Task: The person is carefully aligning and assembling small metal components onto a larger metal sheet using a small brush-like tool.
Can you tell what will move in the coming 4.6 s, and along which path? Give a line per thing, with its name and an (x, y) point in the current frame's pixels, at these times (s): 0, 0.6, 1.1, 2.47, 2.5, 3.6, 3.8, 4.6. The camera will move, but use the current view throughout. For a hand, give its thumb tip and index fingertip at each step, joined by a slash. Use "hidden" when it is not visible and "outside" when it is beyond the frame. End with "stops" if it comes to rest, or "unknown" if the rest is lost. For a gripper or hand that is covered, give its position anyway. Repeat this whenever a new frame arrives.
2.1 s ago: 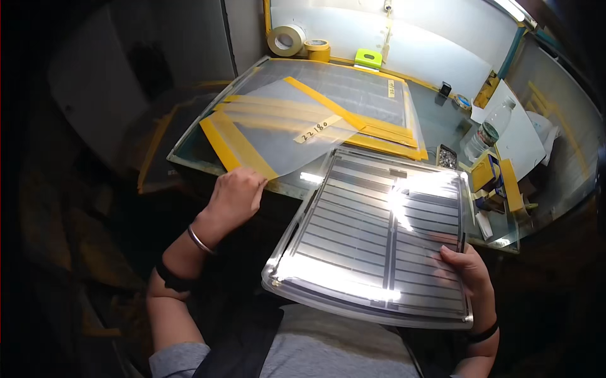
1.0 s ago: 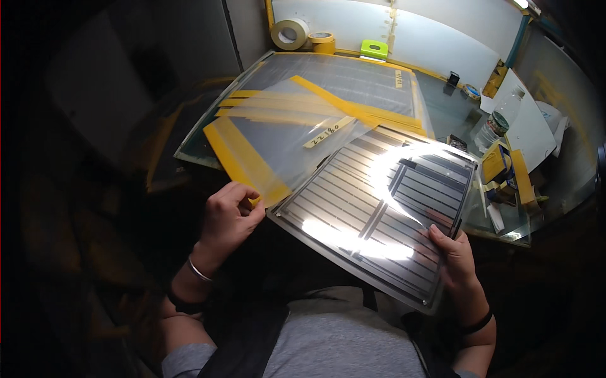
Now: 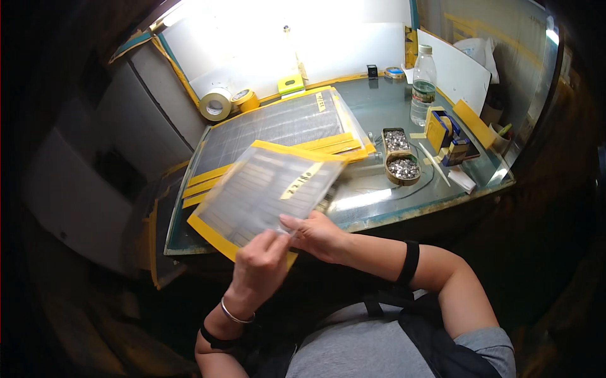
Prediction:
clear film sheet with black stripes: (265, 197) (253, 209) (214, 247) hidden hidden hidden hidden hidden
yellow-edged plastic sleeve labeled 22180: (263, 197) (254, 210) (215, 245) (164, 230) (164, 230) hidden hidden hidden
yellow-edged plastic sleeve labeled 22160: (270, 128) (270, 128) (270, 128) (270, 128) (270, 128) (264, 135) (260, 130) (248, 181)
left hand: (284, 242)/(289, 237) (268, 252)/(294, 256) (209, 292)/(214, 285) (185, 281)/(188, 280) (173, 275)/(175, 275) (322, 144)/(321, 139) (310, 133)/(304, 135) (254, 247)/(252, 245)
right hand: (283, 214)/(279, 210) (340, 212)/(330, 205) (368, 200)/(362, 195) (389, 190)/(386, 183) (391, 190)/(386, 184) (361, 192)/(352, 187) (357, 191)/(349, 187) (363, 197)/(357, 191)

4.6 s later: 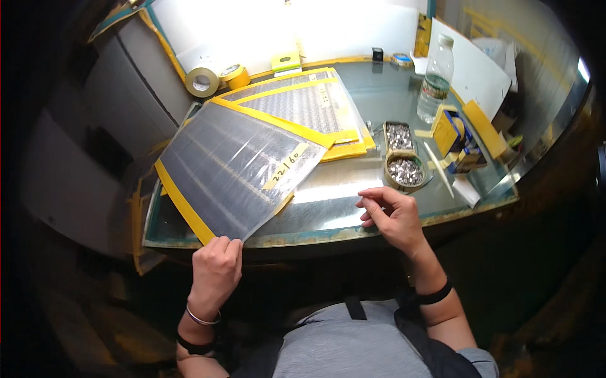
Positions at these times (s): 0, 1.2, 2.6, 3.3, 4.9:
yellow-edged plastic sleeve labeled 22160: (237, 168) (247, 193) (286, 189) (227, 158) hidden
stack of dark patterned film sheets: (237, 170) (249, 197) (285, 189) (479, 136) hidden
left hand: (239, 247)/(236, 245) (267, 270)/(263, 277) (158, 200)/(165, 205) (130, 172)/(136, 181) unknown
right hand: (365, 202)/(359, 194) (291, 228)/(280, 226) (389, 209)/(383, 194) (566, 213)/(558, 208) (458, 193)/(472, 113)

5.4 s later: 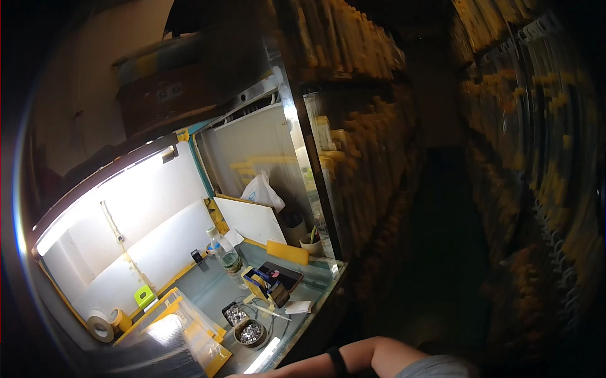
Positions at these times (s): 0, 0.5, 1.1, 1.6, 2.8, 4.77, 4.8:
stack of dark patterned film sheets: hidden (179, 365) outside stops
white-handled craft knife: hidden hidden (267, 310) hidden (244, 319) (273, 376) (273, 377)
round tin of metal pins: (251, 334) (251, 334) (251, 334) (251, 334) (264, 323) (248, 306) (248, 306)
right hand: outside outside/(222, 375) (237, 355)/(231, 353) (277, 306)/(270, 304) (235, 316)/(234, 314) outside outside

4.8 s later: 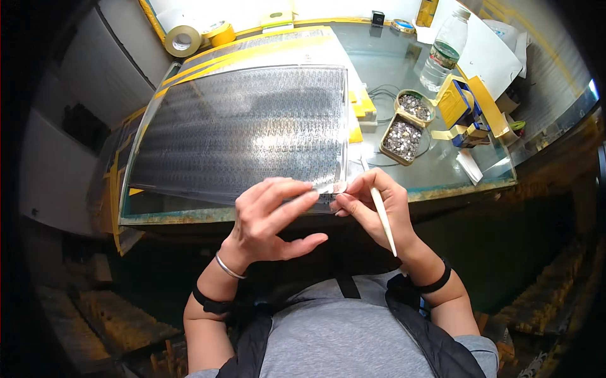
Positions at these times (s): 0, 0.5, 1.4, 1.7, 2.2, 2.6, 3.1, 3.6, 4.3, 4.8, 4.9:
stack of dark patterned film sheets: (246, 134) (242, 137) (254, 131) (290, 110) stops
translucent dotted film sheet: (246, 134) (221, 131) hidden (229, 159) (217, 136) (187, 171) (71, 128) (256, 136) (270, 152) stops
white-handled craft knife: (382, 217) (376, 214) (345, 160) (381, 143) (377, 151) (359, 199) (361, 191) (379, 186) (418, 222) stops
left hand: (318, 220)/(316, 196) (238, 143)/(240, 131) unknown
right hand: (341, 196)/(346, 192) (337, 193)/(345, 188) (319, 146)/(333, 140) (362, 120)/(373, 122) (347, 134)/(362, 145) (321, 199)/(352, 194) (330, 198)/(356, 154) (364, 156)/(379, 158) (392, 206)/(386, 193) (384, 204)/(385, 199) (384, 205)/(384, 201)

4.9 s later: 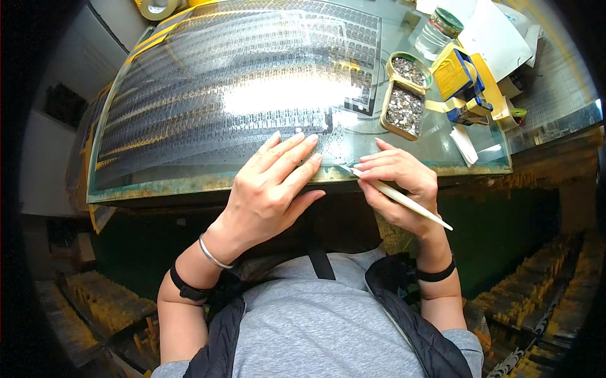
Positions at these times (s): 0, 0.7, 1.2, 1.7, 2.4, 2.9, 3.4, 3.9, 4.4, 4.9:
white-handled craft knife: (402, 198) (402, 199) (394, 205) (402, 197) (366, 181) (396, 188) (407, 198) (399, 202) (393, 206) (393, 205)
small metal pin with tape: hidden hidden (342, 164) (342, 164) (340, 148) (336, 145) (369, 154) (365, 168) (359, 174) (355, 178)
left hand: (314, 192)/(317, 159) (319, 195)/(329, 161) (325, 192)/(328, 164) (325, 189)/(327, 163) (330, 158)/(329, 151) (321, 140)/(325, 138) (334, 165)/(334, 151) (345, 173)/(357, 156) (343, 178)/(351, 164) (341, 180)/(346, 175)
right hand: (365, 179)/(365, 174) (365, 181)/(365, 176) (358, 184)/(357, 177) (356, 171)/(361, 165) (346, 152)/(348, 141) (347, 160)/(358, 139) (364, 158)/(383, 143) (358, 171)/(381, 159) (354, 178)/(376, 167) (352, 181)/(374, 169)

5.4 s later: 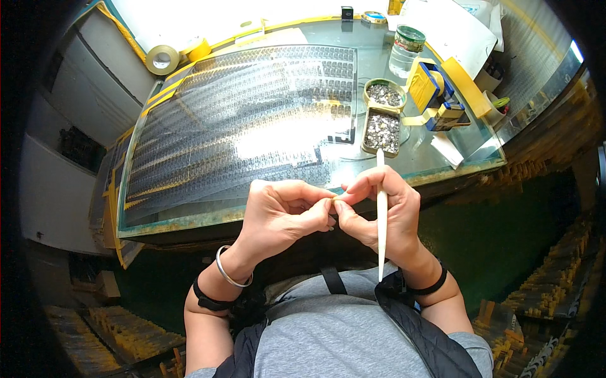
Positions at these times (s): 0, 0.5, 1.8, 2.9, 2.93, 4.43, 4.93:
white-handled craft knife: (382, 215) (415, 201) (493, 199) (407, 122) stops
folded white cloth: (447, 150) (447, 150) (447, 150) (447, 150) (446, 154) (422, 175) (457, 18)
small metal pin with tape: (333, 198) (329, 186) (280, 196) (279, 190) (279, 189) (290, 188) (292, 188)
left hand: (329, 203)/(334, 198) (315, 187)/(329, 188) (277, 203)/(272, 193) (274, 200)/(271, 188) (274, 200)/(271, 187) (282, 194)/(286, 184) (285, 194)/(288, 186)
right hand: (335, 204)/(349, 185) (369, 184)/(387, 176) (489, 183)/(496, 189) (440, 175)/(452, 155) (442, 181)/(452, 160) (435, 167)/(419, 160) (445, 15)/(443, 13)

